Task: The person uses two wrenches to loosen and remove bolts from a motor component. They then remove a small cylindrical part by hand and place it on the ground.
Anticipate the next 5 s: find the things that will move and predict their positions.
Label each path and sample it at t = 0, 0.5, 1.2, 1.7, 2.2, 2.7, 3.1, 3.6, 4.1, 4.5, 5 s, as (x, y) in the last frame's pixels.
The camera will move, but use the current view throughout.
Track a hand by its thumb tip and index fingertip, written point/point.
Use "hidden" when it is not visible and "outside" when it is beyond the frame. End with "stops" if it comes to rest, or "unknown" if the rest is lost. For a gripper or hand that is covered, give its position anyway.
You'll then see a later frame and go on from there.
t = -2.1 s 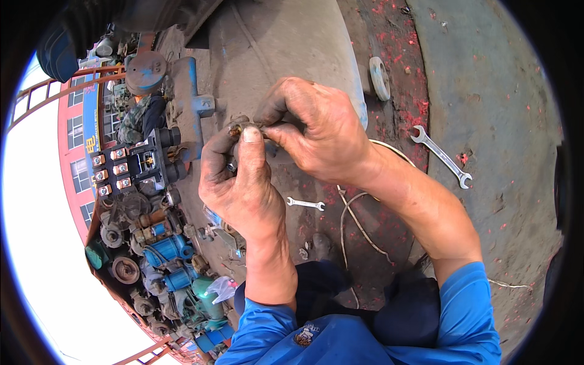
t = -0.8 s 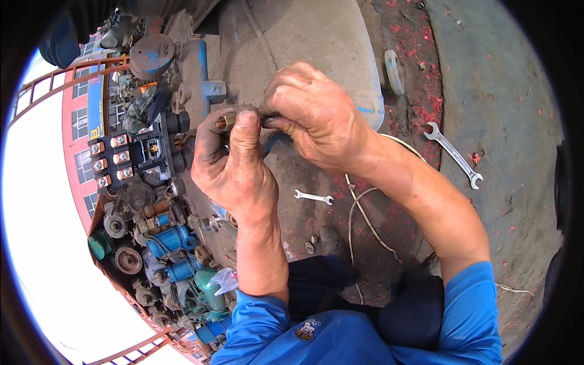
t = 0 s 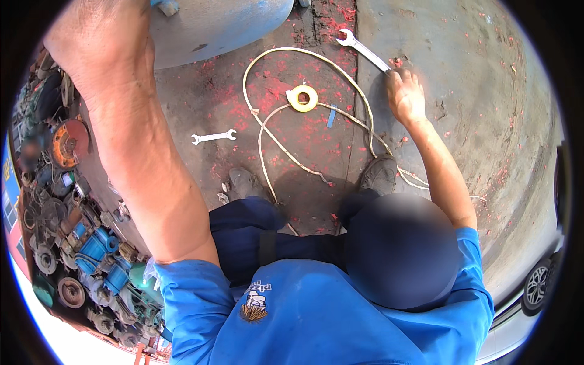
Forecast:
silver open-end wrench: (369, 54) (362, 51) outside (376, 88) (357, 82) stops
silver open-end wrench: (214, 137) (214, 137) (214, 137) (214, 137) (214, 137) (216, 139) (217, 141) (249, 160) (314, 97) outside outside
small cylindrical metal part: hidden hidden hidden hidden hidden (188, 130) (179, 76) hidden hidden hidden hidden
right hand: (391, 85)/(392, 71) (378, 82)/(380, 79) (377, 47)/(370, 28) (386, 108)/(385, 91) (282, 140)/(273, 133) (236, 139)/(235, 133) (240, 142)/(238, 133) (275, 161)/(274, 151) (355, 129)/(362, 115) (312, 43)/(315, 34) outside

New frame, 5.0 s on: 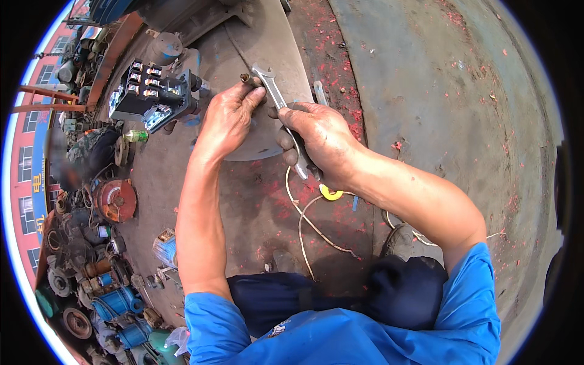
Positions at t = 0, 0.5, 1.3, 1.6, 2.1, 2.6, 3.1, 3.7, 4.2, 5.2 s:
silver open-end wrench: (281, 111) (267, 113) (263, 124) (277, 129) (233, 154) (232, 132) (240, 111) (243, 115) (251, 120) (253, 122)
thin bent metal pipe with brass fitting: (248, 80) (233, 79) (251, 69) (234, 81) (267, 55) (270, 58) (267, 54) stops
left hand: (259, 91)/(262, 87) (257, 92)/(260, 90) (254, 102)/(258, 73) (246, 100)/(241, 88) (251, 75)/(270, 58) (251, 68)/(269, 52) (249, 69)/(271, 55) (250, 68)/(276, 50) (257, 69)/(276, 52) (247, 72)/(277, 49)
right hand: (276, 116)/(270, 126) (270, 107)/(260, 119) (321, 129)/(321, 124) (334, 126)/(335, 114) (321, 137)/(326, 128) (309, 119)/(312, 103) (318, 106)/(319, 91) (316, 105)/(320, 93) (331, 110)/(333, 96) (327, 107)/(330, 97)

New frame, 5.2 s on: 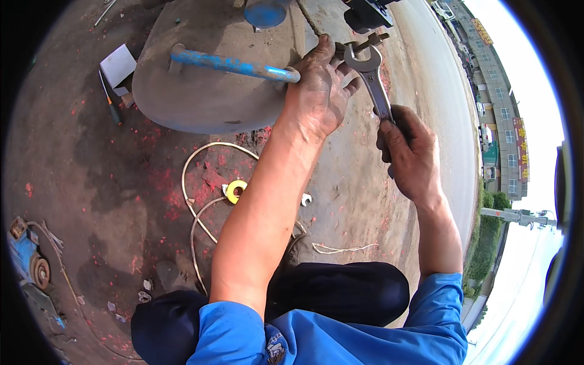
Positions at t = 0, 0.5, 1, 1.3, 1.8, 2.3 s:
right hand: (386, 122)/(383, 114) (379, 128)/(377, 117) (379, 126)/(376, 116) (374, 128)/(372, 117) (390, 116)/(386, 106) (380, 121)/(377, 114)

